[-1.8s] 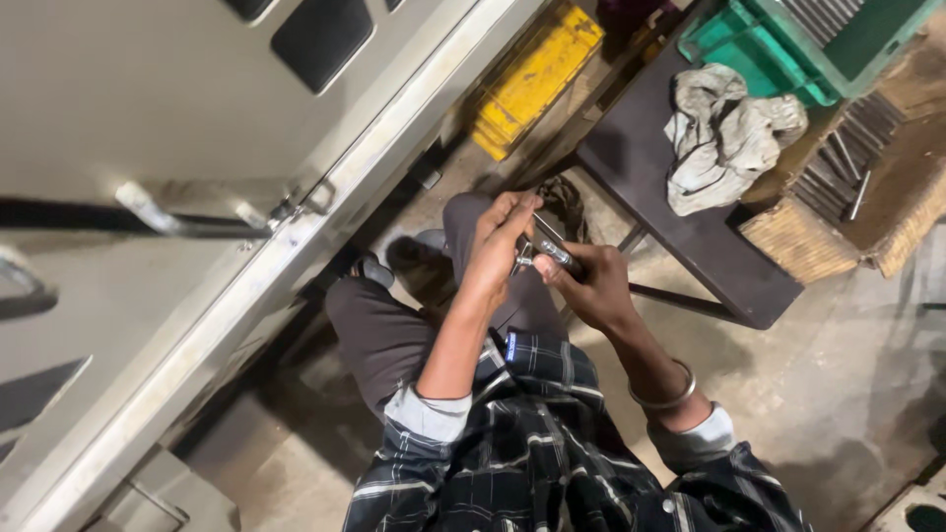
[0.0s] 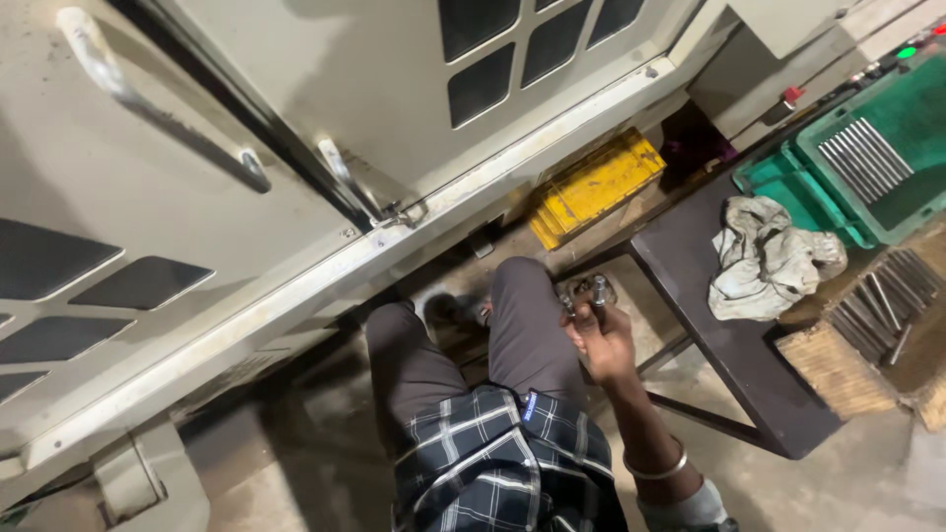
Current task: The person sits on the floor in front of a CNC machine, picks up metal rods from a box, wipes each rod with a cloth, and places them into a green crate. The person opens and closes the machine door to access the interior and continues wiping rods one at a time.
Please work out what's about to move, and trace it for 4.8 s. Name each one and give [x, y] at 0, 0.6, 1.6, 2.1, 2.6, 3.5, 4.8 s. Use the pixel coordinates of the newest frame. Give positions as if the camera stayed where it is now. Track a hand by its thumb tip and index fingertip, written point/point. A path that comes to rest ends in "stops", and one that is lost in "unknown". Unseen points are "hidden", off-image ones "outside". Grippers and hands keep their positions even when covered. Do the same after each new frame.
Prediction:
bunch of shiny metal rods: [588, 296] [533, 319] [541, 338] [522, 314] [540, 313] [552, 317] outside
flat notched metal gauge: hidden [492, 306] [486, 295] [502, 308] [497, 302] [512, 295] [687, 265]
left hand: outside [509, 270]/[516, 276] [495, 261]/[490, 250] [518, 278]/[518, 266] [508, 265]/[503, 263] [525, 265]/[521, 261] [685, 280]/[685, 249]
right hand: [582, 307]/[568, 322] [557, 313]/[520, 333] [525, 340]/[534, 332] [510, 320]/[519, 317] [538, 326]/[532, 314] [540, 329]/[546, 322] [935, 204]/outside

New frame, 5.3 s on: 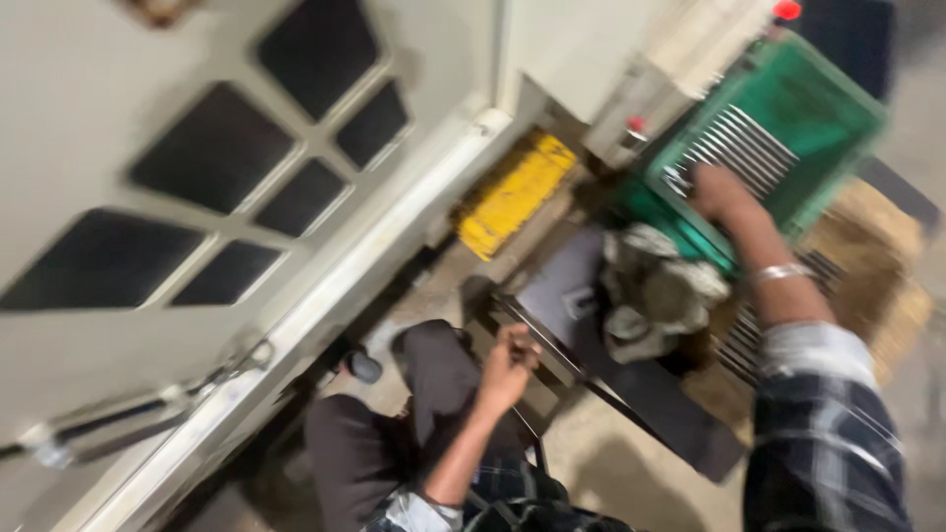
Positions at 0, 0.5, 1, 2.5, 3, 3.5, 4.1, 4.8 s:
bunch of shiny metal rods: [683, 179] [683, 176] [701, 172] [629, 230] [640, 229] [639, 236] [646, 229] [708, 219]
small dark ring gauge: [520, 349] [504, 363] [550, 322] hidden hidden hidden hidden hidden
left hand: [535, 349]/[524, 330] [521, 358]/[519, 345] [555, 347]/[553, 333] [622, 326]/[599, 302] [606, 318]/[599, 289] [609, 310]/[598, 290] [632, 318]/[615, 292] [612, 304]/[617, 278]
right hand: [676, 200]/[682, 180] [681, 202]/[692, 185] [702, 181]/[702, 162] [627, 230]/[621, 225] [641, 224]/[640, 212] [634, 220]/[614, 211] [634, 218]/[618, 213] [727, 222]/[735, 208]

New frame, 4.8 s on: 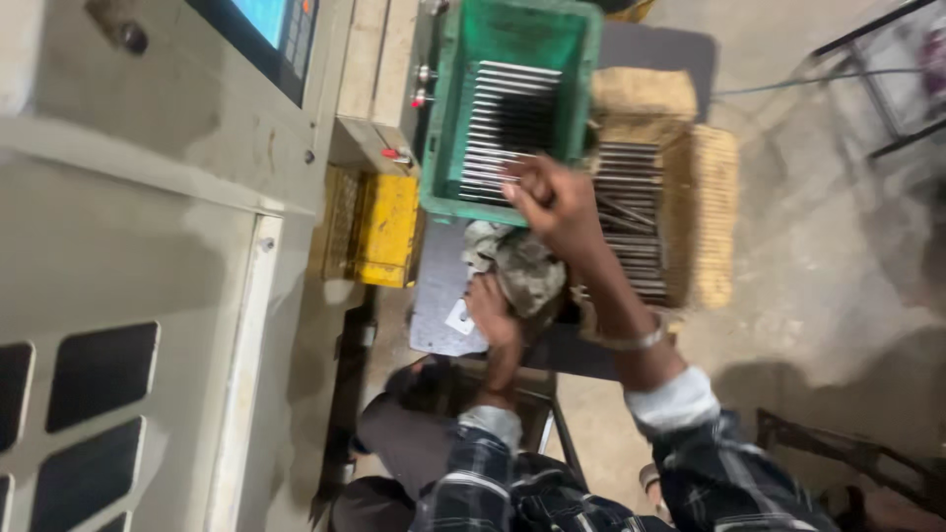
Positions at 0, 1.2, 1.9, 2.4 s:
dirty white cloth: [517, 266] [552, 375] [387, 415] [444, 416]
left hand: [501, 284]/[489, 260] [464, 429]/[496, 387] [416, 413]/[429, 386] [464, 440]/[460, 415]
right hand: [512, 190]/[511, 173] [577, 436]/[569, 362] [435, 502]/[422, 484] [462, 473]/[428, 443]

